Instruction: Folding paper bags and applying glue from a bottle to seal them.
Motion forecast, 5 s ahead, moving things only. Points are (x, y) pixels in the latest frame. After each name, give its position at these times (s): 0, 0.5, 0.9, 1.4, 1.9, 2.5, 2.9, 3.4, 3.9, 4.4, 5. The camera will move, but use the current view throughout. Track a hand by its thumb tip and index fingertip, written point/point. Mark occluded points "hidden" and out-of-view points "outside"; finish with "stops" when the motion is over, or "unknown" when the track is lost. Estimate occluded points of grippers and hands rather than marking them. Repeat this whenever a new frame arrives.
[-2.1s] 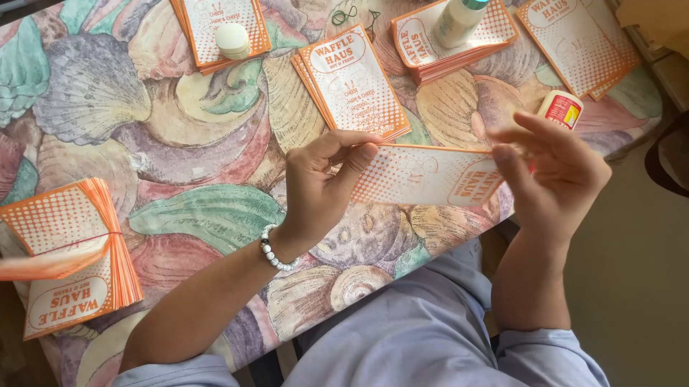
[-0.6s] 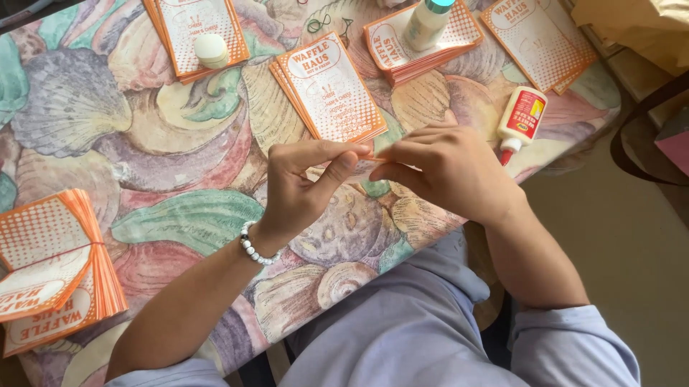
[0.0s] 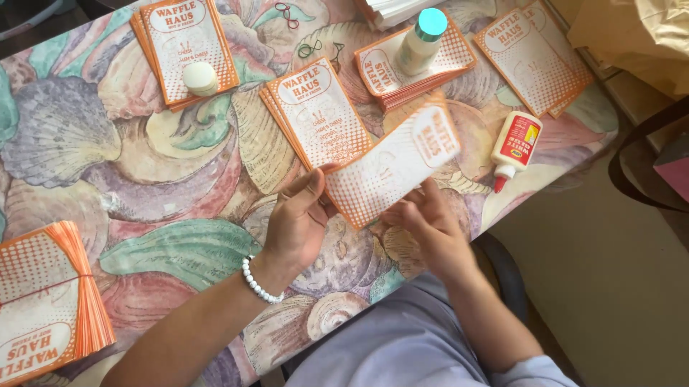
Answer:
orange and white Waffle Haus paper bag: (392, 163) (545, 60) (522, 76) stops
orange and white Waffle Haus paper bag: (320, 116) (320, 116) (320, 116) (344, 105) (398, 121) (390, 165) (391, 165) (400, 172) stops
white glue bottle with red label and nozzle: (516, 147) (516, 147) (516, 147) (516, 147) (516, 147) (516, 147) (514, 139) (481, 223) (452, 232) (455, 242) (474, 235)
left hand: (314, 173)/(330, 164) (323, 173)/(327, 155) (308, 166)/(312, 156) (311, 169)/(310, 132) (329, 172)/(331, 150) (365, 215)/(365, 191) (348, 207)/(377, 200) (383, 241)/(403, 220) (390, 243)/(406, 218) stops
right hand: (406, 209)/(405, 170) (569, 66)/(583, 10) (413, 107)/(427, 92) (379, 138)/(378, 109) (401, 173)/(404, 178) (441, 192)/(435, 166) (486, 145)/(505, 127) (458, 229)/(466, 208) (414, 246)/(436, 222) (423, 234)/(445, 243) (444, 222)/(477, 216)

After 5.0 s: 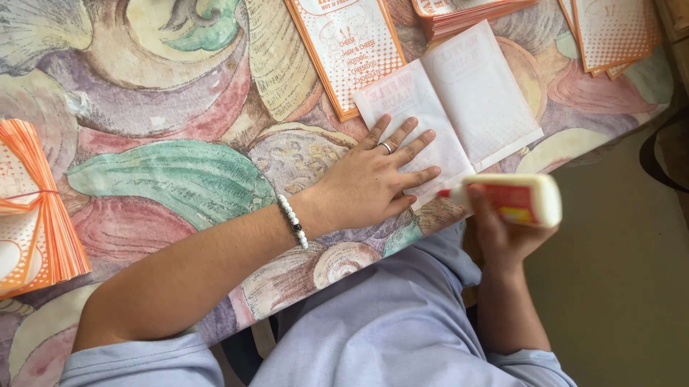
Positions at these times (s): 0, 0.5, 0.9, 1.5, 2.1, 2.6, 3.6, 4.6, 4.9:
orange and white Waffle Haus paper bag: (447, 114) (447, 114) (447, 113) (446, 116) (446, 116) (474, 118) (472, 123) (478, 102) (476, 103)
white glue bottle with red label and nozzle: (508, 199) (495, 207) (500, 206) (546, 183) (574, 174) (640, 168) (573, 184) (504, 195) (523, 193)
left hand: (418, 199)/(440, 171) (417, 200)/(439, 171) (417, 199)/(439, 171) (416, 201)/(440, 171) (418, 192)/(437, 173) (478, 186)/(492, 149) (441, 171)/(462, 147) (438, 178)/(460, 149) (435, 179)/(459, 150)
right hand: (479, 182)/(517, 179) (468, 190)/(488, 210) (476, 187)/(499, 181) (527, 162)/(541, 174) (559, 153)/(557, 172) (634, 153)/(614, 170) (553, 170)/(565, 163) (475, 180)/(494, 177) (495, 174)/(516, 179)

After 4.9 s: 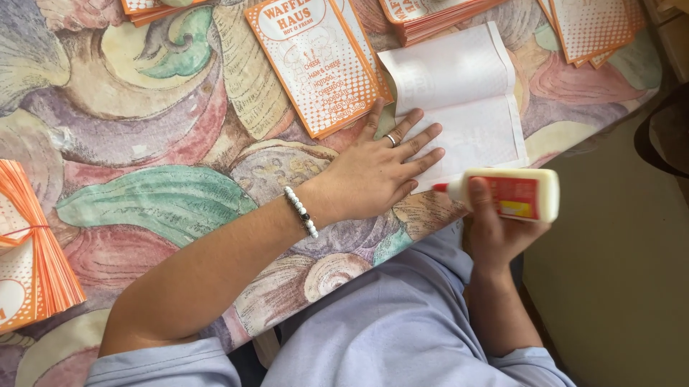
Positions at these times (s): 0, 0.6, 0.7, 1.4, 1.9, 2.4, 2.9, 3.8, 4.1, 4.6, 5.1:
orange and white Waffle Haus paper bag: (454, 105) (453, 105) (453, 104) (451, 105) (452, 105) (452, 105) (447, 129) (455, 157) (460, 163) (428, 215) (479, 174)
white glue bottle with red label and nozzle: (506, 193) (492, 193) (492, 191) (568, 182) (590, 176) (606, 170) (556, 78) (541, 58) stops
left hand: (420, 184)/(442, 152) (419, 184)/(442, 151) (420, 184)/(441, 151) (418, 184)/(441, 151) (416, 184)/(440, 152) (418, 183)/(441, 152) (418, 188)/(429, 168) (427, 234)/(415, 198) (425, 226)/(423, 205) (435, 171)/(425, 179) (442, 164)/(455, 153)
right hand: (477, 175)/(500, 180) (470, 174)/(489, 186) (464, 175)/(479, 189) (549, 157)/(548, 169) (569, 153)/(572, 174) (591, 148)/(582, 170) (539, 80)/(543, 79) (465, 158)/(495, 96) (495, 154)/(546, 61) (499, 212)/(459, 219) (652, 202)/(595, 54)

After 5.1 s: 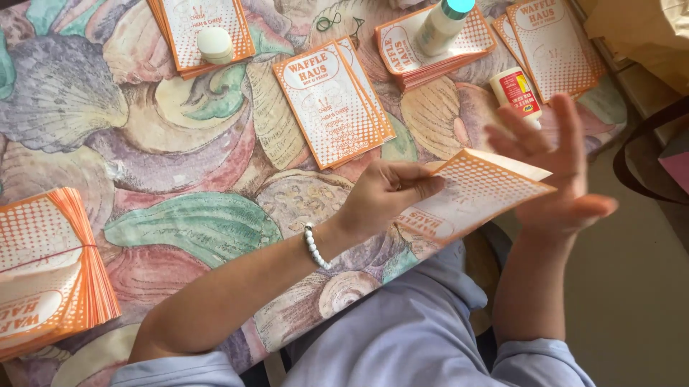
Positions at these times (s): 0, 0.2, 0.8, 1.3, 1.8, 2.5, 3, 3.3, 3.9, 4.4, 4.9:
orange and white Waffle Haus paper bag: (472, 196) (466, 178) (470, 184) (463, 174) (434, 182) (471, 175) (470, 177) (451, 168) (437, 160) (508, 80) (559, 35)
left hand: (440, 188)/(450, 179) (431, 178)/(441, 167) (441, 175)/(446, 162) (426, 163)/(436, 152) (424, 180)/(440, 120) (420, 149)/(419, 144) (420, 149)/(422, 143) (418, 149)/(423, 145) (374, 118)/(392, 117) (398, 152)/(407, 154) (405, 151)/(409, 150)
right hand: (610, 213)/(556, 99) (502, 170)/(563, 107) (485, 195)/(497, 158) (502, 170)/(508, 159) (463, 202)/(480, 136) (517, 172)/(559, 135) (468, 159)/(509, 114) (436, 153)/(450, 157) (492, 203)/(475, 167) (535, 90)/(583, 30) (542, 37)/(545, 25)

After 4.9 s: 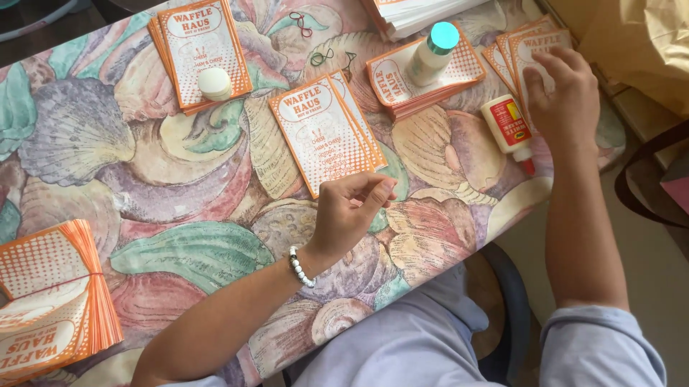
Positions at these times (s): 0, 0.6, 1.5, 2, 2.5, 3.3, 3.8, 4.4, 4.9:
orange and white Waffle Haus paper bag: (547, 67) (542, 97) stops
orange and white Waffle Haus paper bag: (321, 133) (321, 133) (331, 130) (377, 164) (384, 178) (362, 206) (357, 207) stops
white glue bottle with red label and nozzle: (509, 129) (509, 129) (519, 157) (495, 220) (448, 223) (432, 255) (424, 271) (428, 265) (422, 272)
left hand: (391, 186)/(396, 184) (342, 185)/(344, 165) (344, 167)/(336, 171) (414, 198)/(401, 178) (371, 189)/(411, 173) (355, 258)/(378, 241) (364, 269)/(387, 240) (361, 282)/(388, 245) (361, 282)/(387, 244)
right hand: (531, 67)/(534, 55) (504, 116)/(533, 89) (511, 160)/(510, 150) (501, 230)/(476, 208) (435, 209)/(416, 191) unknown

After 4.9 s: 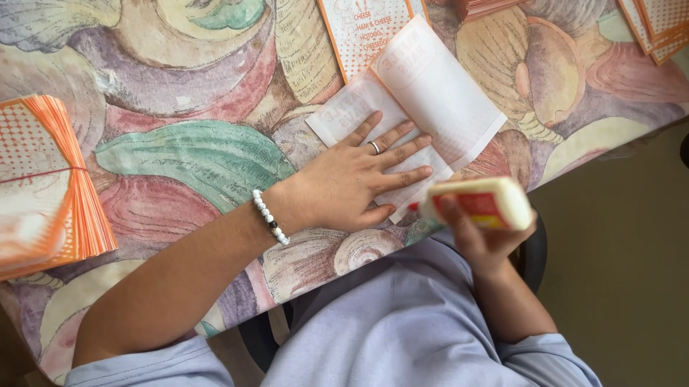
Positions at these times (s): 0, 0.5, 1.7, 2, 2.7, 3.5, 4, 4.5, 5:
orange and white Waffle Haus paper bag: (408, 119) (407, 119) (413, 113) (417, 122) (432, 119) (420, 120) stops
white glue bottle with red label and nozzle: (478, 204) (466, 208) (542, 167) (649, 163) (582, 196) (520, 213) (522, 209) (538, 195) (568, 177)
left hand: (396, 212)/(432, 171) (397, 211)/(432, 171) (398, 210)/(435, 168) (428, 184)/(460, 158) (440, 194)/(458, 164) (433, 210)/(459, 165) stops
right hand: (447, 196)/(474, 190) (438, 198)/(456, 192) (531, 151)/(569, 142) (658, 151)/(655, 151) (567, 179)/(583, 175) (496, 199)/(520, 193) (498, 194)/(521, 188) (519, 180)/(536, 175) (555, 158)/(576, 158)

